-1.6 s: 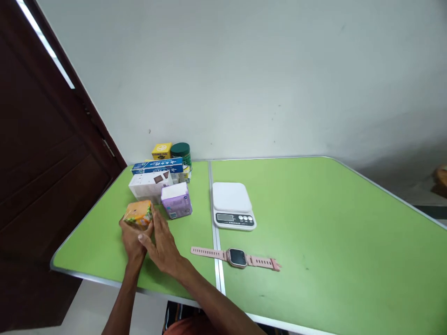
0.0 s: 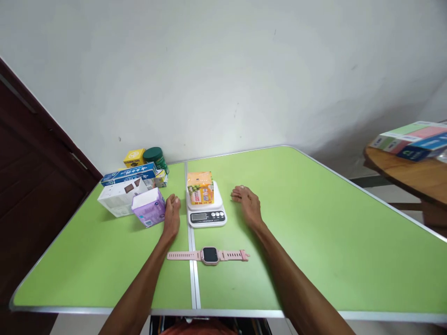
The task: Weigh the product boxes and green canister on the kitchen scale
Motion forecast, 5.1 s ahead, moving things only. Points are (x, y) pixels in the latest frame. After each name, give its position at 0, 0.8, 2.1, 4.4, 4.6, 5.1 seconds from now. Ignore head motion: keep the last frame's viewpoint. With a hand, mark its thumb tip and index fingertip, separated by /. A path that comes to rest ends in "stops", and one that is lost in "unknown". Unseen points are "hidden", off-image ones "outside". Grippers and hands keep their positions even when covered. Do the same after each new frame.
small orange package: (200, 188) (200, 188) (239, 155) (236, 151) stops
purple and white pack: (149, 207) (149, 207) (149, 207) (204, 188) stops
left hand: (177, 197)/(175, 195) (183, 197)/(171, 186) (240, 162)/(228, 149) (199, 200)/(188, 186) (177, 196)/(170, 189) (169, 198)/(164, 192)
right hand: (240, 184)/(233, 191) (220, 190)/(224, 178) (233, 163)/(245, 159) (214, 197)/(216, 180) (235, 193)/(235, 183) (235, 196)/(235, 188)

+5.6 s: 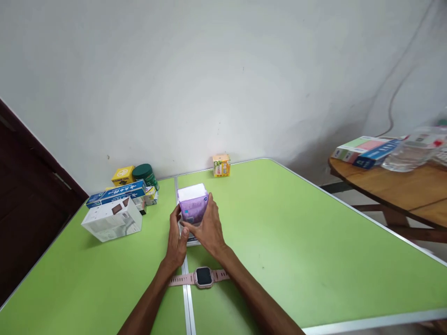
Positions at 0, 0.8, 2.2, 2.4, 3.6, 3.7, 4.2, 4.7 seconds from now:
purple and white pack: (193, 204) (250, 182) (242, 160) stops
large white box: (113, 220) (113, 220) (113, 220) (113, 220) (140, 206) (157, 202) (194, 202) (197, 203)
left hand: (185, 227)/(180, 205) (194, 231)/(188, 210) (244, 180)/(238, 176) (188, 206)/(184, 195) (129, 229)/(128, 220) (145, 227)/(141, 215) (176, 223)/(171, 208) (156, 219)/(159, 212)
right hand: (183, 219)/(209, 191) (236, 184)/(266, 175) (237, 178)/(245, 171) (238, 182)/(246, 178) (149, 218)/(157, 196) (165, 212)/(172, 192) (204, 206)/(206, 199) (232, 205)/(229, 205)

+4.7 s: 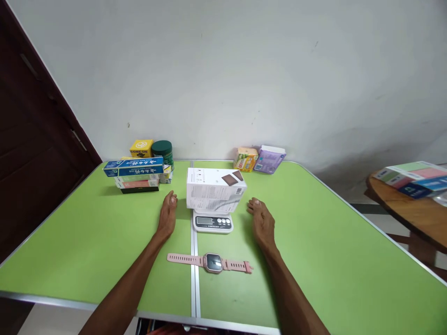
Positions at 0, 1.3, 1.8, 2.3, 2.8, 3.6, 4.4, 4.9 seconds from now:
large white box: (214, 191) (279, 183) (277, 182) (284, 183) (276, 186) (270, 165) (266, 165) (266, 165)
left hand: (172, 197)/(173, 191) (278, 204)/(250, 175) (265, 196)/(258, 185) (267, 197)/(264, 187) (253, 197)/(251, 192) (254, 179)/(248, 173) (130, 186)/(109, 185) (117, 177)/(107, 175)

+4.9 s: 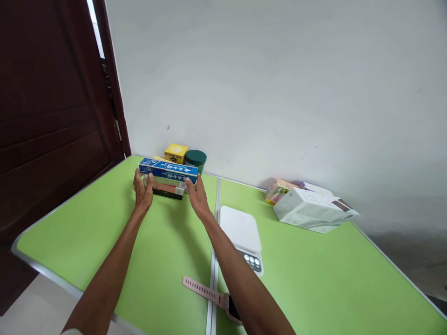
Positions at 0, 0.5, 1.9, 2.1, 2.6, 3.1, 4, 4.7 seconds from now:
blue toothpaste box: (168, 170) (183, 174) (244, 227) (275, 235) (319, 246) (314, 231) (315, 234) (315, 234)
left hand: (149, 174)/(138, 168) (160, 180)/(152, 167) (215, 244)/(210, 212) (246, 255)/(236, 216) (334, 265)/(282, 230) (324, 239)/(288, 220) (160, 188)/(142, 185) (157, 187)/(148, 179)
right hand: (188, 177)/(197, 172) (206, 182)/(210, 174) (287, 256)/(281, 242) (327, 267)/(318, 253) (347, 254)/(376, 265) (292, 228)/(320, 233) (266, 207)/(276, 205) (181, 187)/(190, 179)

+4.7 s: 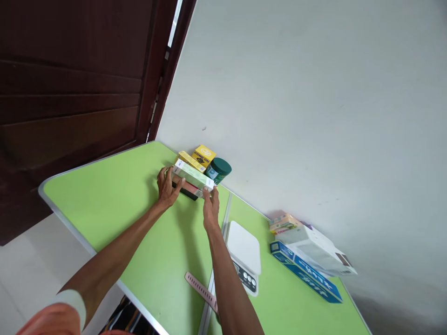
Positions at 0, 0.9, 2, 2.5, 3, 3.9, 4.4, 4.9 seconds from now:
light green toothpaste box: (193, 175) (252, 247) (301, 265) (333, 272) (322, 272) stops
pink toothpaste box: (189, 187) (189, 187) (189, 187) (189, 187) (189, 187) (188, 182) (241, 213) (252, 248)
left hand: (183, 178)/(174, 167) (231, 261)/(227, 231) (288, 283)/(280, 242) (334, 289)/(310, 253) (278, 248)/(266, 216) (179, 180)/(169, 172) (219, 227)/(212, 200) (233, 254)/(230, 229)
right hand: (208, 187)/(213, 182) (280, 280)/(270, 268) (333, 305)/(314, 286) (365, 293)/(346, 286) (344, 276)/(346, 273) (202, 192)/(201, 187) (265, 233)/(264, 223) (277, 272)/(270, 263)

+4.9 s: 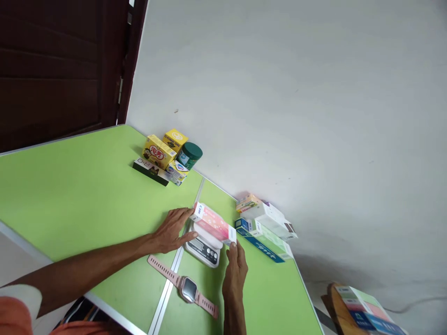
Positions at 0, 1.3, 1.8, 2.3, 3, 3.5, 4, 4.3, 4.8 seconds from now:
pink toothpaste box: (214, 224) (279, 243) (283, 238) (279, 235) stops
black and silver toothpaste box: (152, 171) (152, 171) (152, 171) (152, 171) (159, 177) (220, 224) stops
left hand: (195, 232)/(195, 209) (271, 250)/(263, 223) (283, 243)/(270, 221) (187, 185)/(174, 165) (152, 165)/(145, 159) (201, 232)/(201, 206) (197, 226)/(195, 203) (193, 221)/(192, 202) (195, 222)/(195, 206)
right hand: (233, 242)/(230, 235) (313, 270)/(299, 259) (311, 253)/(295, 249) (288, 240)/(278, 227) (174, 179)/(176, 180) (239, 238)/(240, 233) unknown

